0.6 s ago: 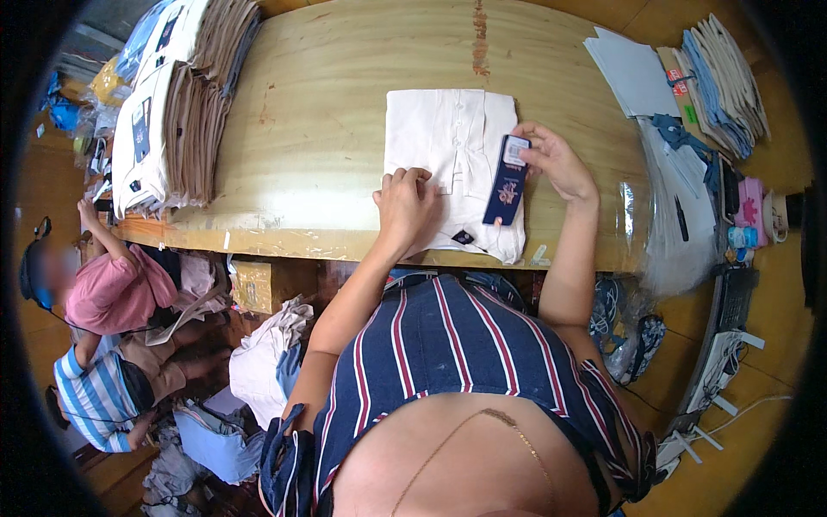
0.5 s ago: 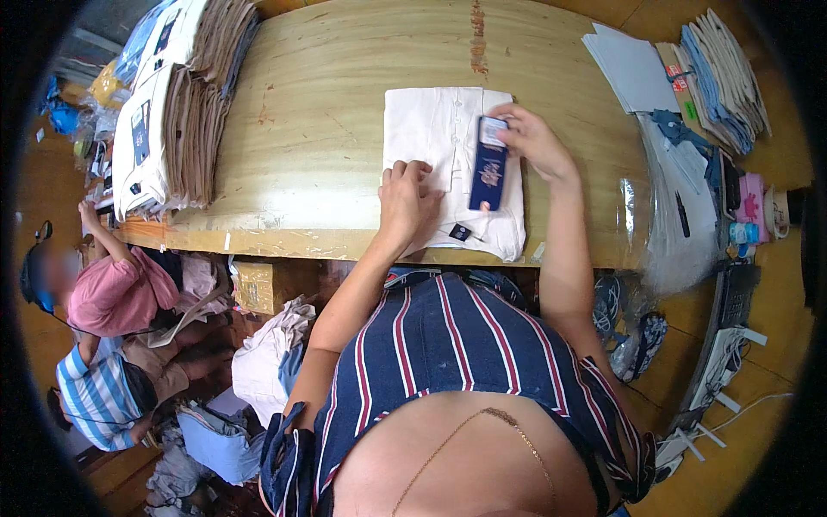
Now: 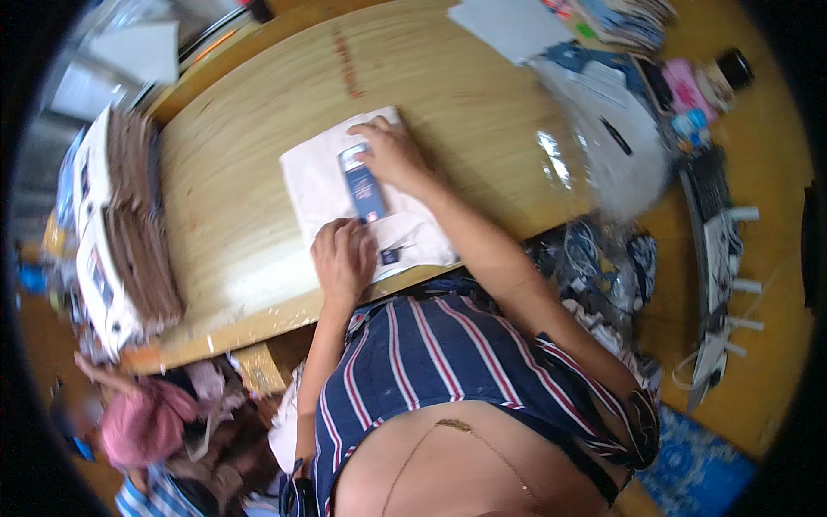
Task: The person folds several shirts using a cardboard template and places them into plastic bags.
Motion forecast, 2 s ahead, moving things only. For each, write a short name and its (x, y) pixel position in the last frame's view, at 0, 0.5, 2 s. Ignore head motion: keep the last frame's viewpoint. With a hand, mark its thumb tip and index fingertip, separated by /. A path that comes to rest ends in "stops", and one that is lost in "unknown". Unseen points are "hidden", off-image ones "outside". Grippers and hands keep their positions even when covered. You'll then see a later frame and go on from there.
clear plastic bag: hidden (587, 150) (248, 61)
left hand: (370, 241)/(360, 221) (390, 242)/(386, 206) (130, 48)/(128, 6)
right hand: (360, 156)/(355, 134) (562, 175)/(571, 164) outside

